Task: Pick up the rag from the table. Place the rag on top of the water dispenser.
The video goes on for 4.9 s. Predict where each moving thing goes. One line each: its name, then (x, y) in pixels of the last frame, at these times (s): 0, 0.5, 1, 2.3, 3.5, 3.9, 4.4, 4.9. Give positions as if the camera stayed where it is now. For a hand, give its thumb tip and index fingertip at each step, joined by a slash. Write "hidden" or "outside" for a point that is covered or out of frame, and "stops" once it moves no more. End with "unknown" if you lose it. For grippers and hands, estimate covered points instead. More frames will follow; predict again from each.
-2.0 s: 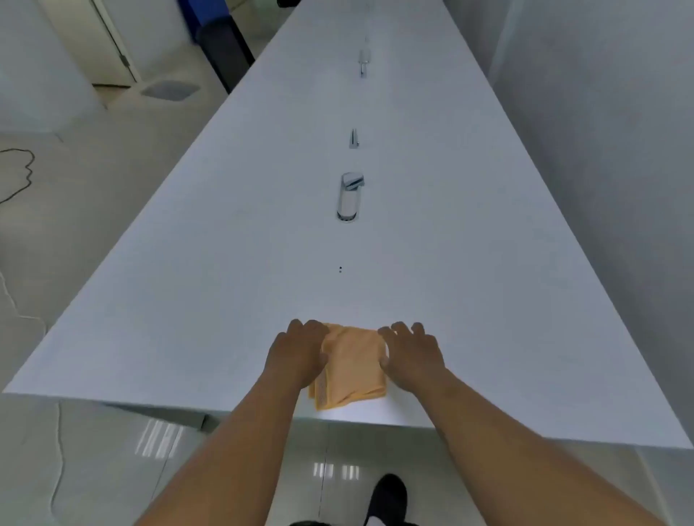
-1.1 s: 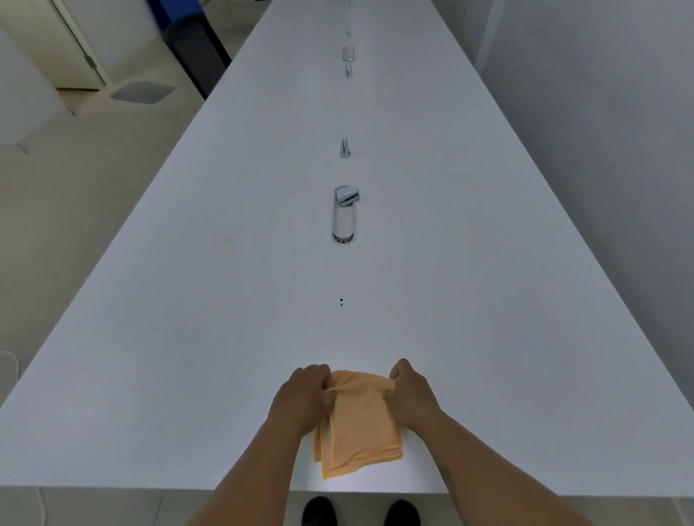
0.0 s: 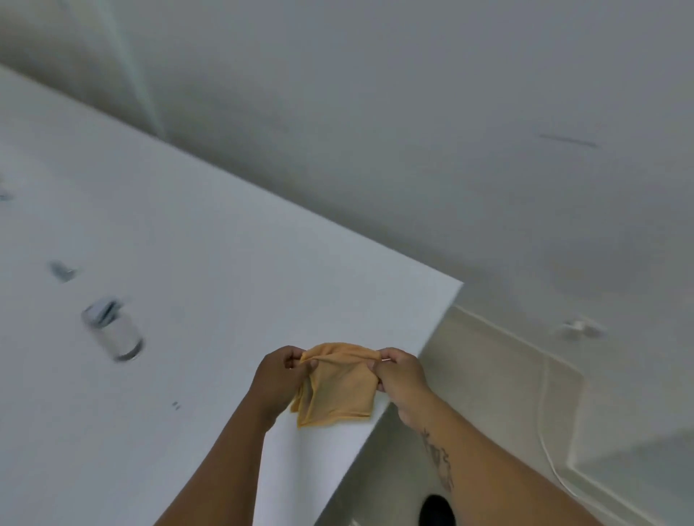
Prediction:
orange rag: (337, 384) outside hidden hidden hidden hidden hidden hidden
left hand: (315, 363)/(314, 366) outside unknown
right hand: (370, 366)/(369, 370) outside unknown

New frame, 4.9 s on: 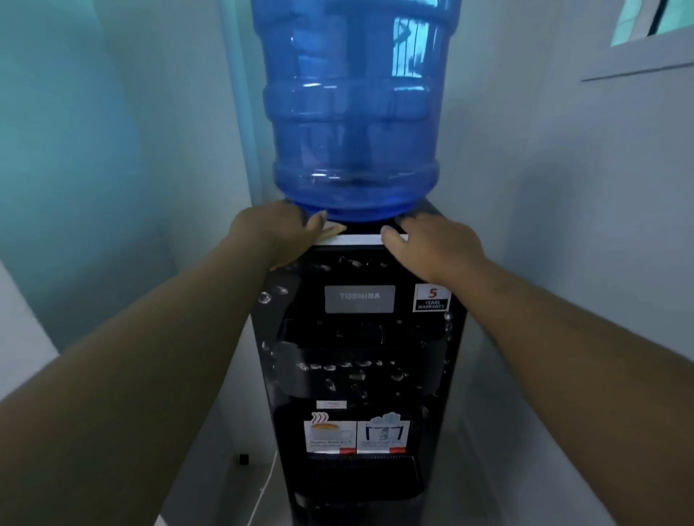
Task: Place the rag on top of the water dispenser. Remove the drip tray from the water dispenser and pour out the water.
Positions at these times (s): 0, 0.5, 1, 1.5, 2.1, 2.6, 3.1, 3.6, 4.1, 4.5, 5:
orange rag: (323, 231) (256, 261) stops
black slotted drip tray grille: (356, 475) (356, 475) (356, 475) (356, 475) (355, 479) (364, 472) (419, 422) (414, 241) (403, 243) stops
left hand: (323, 212)/(303, 220) (307, 333)/(278, 272) outside outside (327, 507)/(322, 471) (328, 507)/(328, 470) (376, 488)/(367, 435) (397, 268)/(375, 250) (393, 251)/(345, 222) (282, 328)/(225, 294) (289, 473)/(227, 455)
right hand: (388, 227)/(400, 234) (410, 315)/(426, 264) outside/(437, 509) outside (381, 498)/(390, 477) (395, 500)/(400, 475) (479, 454)/(478, 427) (453, 242)/(448, 239) (414, 243)/(430, 209) (462, 335)/(488, 289) (411, 467)/(437, 431)

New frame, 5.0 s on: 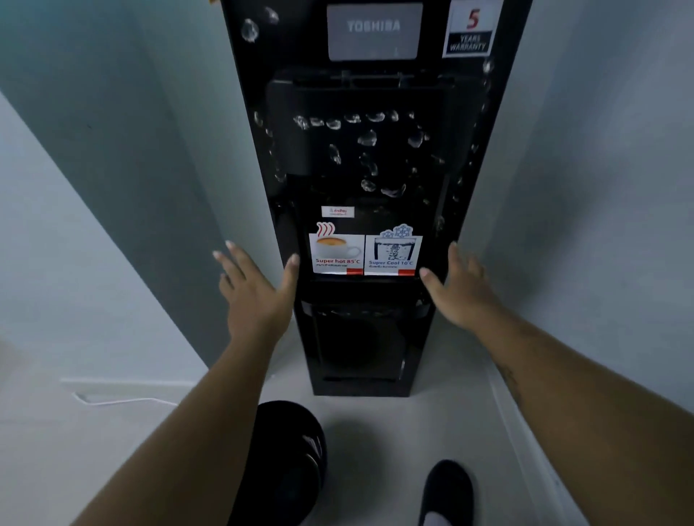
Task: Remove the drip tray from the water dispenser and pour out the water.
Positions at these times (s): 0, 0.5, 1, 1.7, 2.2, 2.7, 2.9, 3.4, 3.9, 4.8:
black drip tray: (363, 298) (366, 301) (365, 298) (367, 298) (366, 264) (354, 249) (317, 293) (244, 421) (236, 470) (249, 459)
left hand: (294, 257)/(229, 243) (300, 277)/(317, 303) (299, 275)/(317, 307) (299, 275)/(316, 308) (286, 239)/(302, 278) (207, 218)/(241, 277) (149, 271)/(197, 323) (116, 445)/(166, 463) (146, 486)/(172, 495) (186, 429)/(195, 446)
right hand: (423, 269)/(453, 243) (434, 280)/(424, 300) (432, 278)/(421, 300) (433, 278)/(422, 300) (442, 237)/(425, 263) (470, 212)/(442, 239) (448, 252)/(419, 275) (329, 367)/(319, 388) (297, 421)/(294, 437) (306, 438)/(309, 462)

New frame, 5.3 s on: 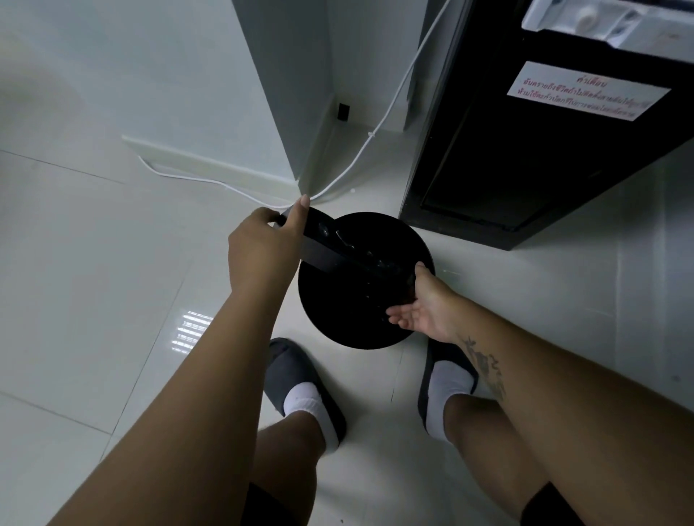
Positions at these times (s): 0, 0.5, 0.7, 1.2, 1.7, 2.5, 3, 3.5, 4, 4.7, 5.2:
black drip tray: (349, 256) (360, 248) (356, 250) (355, 250) (348, 253) (344, 250) (342, 244) (344, 244) (349, 248) (349, 249) (343, 224)
left hand: (302, 190)/(289, 218) (323, 193)/(293, 229) (309, 193)/(282, 241) (303, 208)/(286, 245) (286, 212)/(272, 242) (288, 222)/(272, 247) (293, 213)/(273, 243) (289, 214)/(272, 242) (295, 220)/(280, 245) (297, 225)/(282, 249) (285, 191)/(273, 221)
right hand: (415, 260)/(402, 286) (417, 255)/(417, 278) (410, 253)/(410, 280) (412, 243)/(411, 268) (409, 233)/(411, 256) (402, 232)/(403, 248) (403, 238)/(404, 261) (412, 242)/(401, 260) (413, 242)/(399, 256) (407, 245)/(395, 257) (404, 230)/(408, 234)

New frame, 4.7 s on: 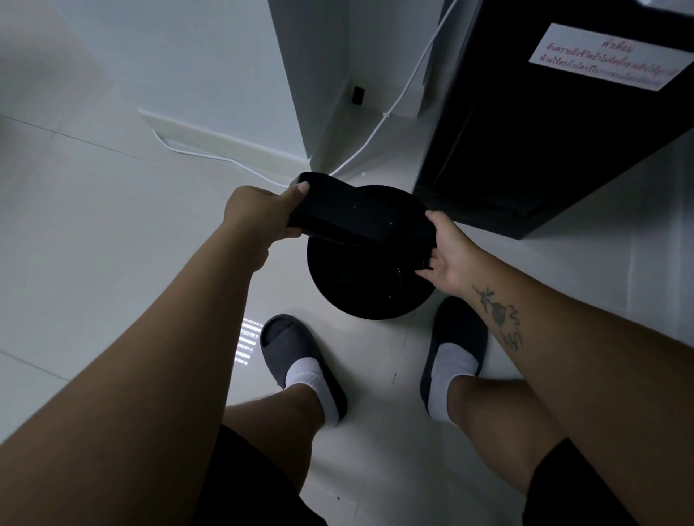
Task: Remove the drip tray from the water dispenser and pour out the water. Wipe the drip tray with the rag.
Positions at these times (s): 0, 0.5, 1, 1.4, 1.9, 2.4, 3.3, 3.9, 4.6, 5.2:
black drip tray: (361, 215) (356, 188) (360, 188) (354, 232) (362, 256) (412, 154) hidden hidden hidden hidden
left hand: (311, 183)/(294, 210) (301, 145)/(288, 176) (309, 157)/(302, 190) (276, 195)/(281, 220) (287, 247)/(305, 248) (257, 136)/(292, 141) unknown
right hand: (420, 215)/(407, 228) (417, 199)/(420, 207) (427, 199)/(421, 216) (427, 220)/(418, 226) (437, 240)/(422, 237) (583, 115)/(567, 89) unknown

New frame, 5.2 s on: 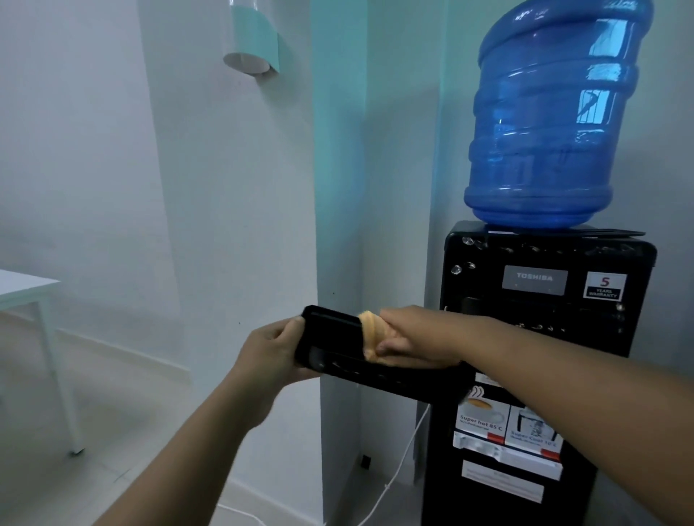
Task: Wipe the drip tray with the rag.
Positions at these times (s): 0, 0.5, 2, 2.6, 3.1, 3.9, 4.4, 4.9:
orange rag: (374, 335) (350, 318) (409, 335) (347, 351) (354, 360) (401, 386) (370, 369) (414, 374)
black drip tray: (382, 358) (411, 403) (382, 357) (394, 395) (402, 404) (359, 370) (408, 386) (379, 361)
left hand: (304, 322)/(326, 333) (335, 325)/(356, 335) (306, 325)/(326, 321) (310, 340)/(335, 355) (313, 338)/(339, 349) (277, 330)/(304, 329) (343, 342)/(366, 329) (308, 332)/(335, 319)
right hand: (373, 348)/(385, 335) (348, 337)/(366, 328) (418, 349)/(424, 349) (372, 372)/(340, 364) (380, 376)/(357, 365) (434, 402)/(433, 408) (384, 373)/(363, 371) (446, 377)/(421, 376)

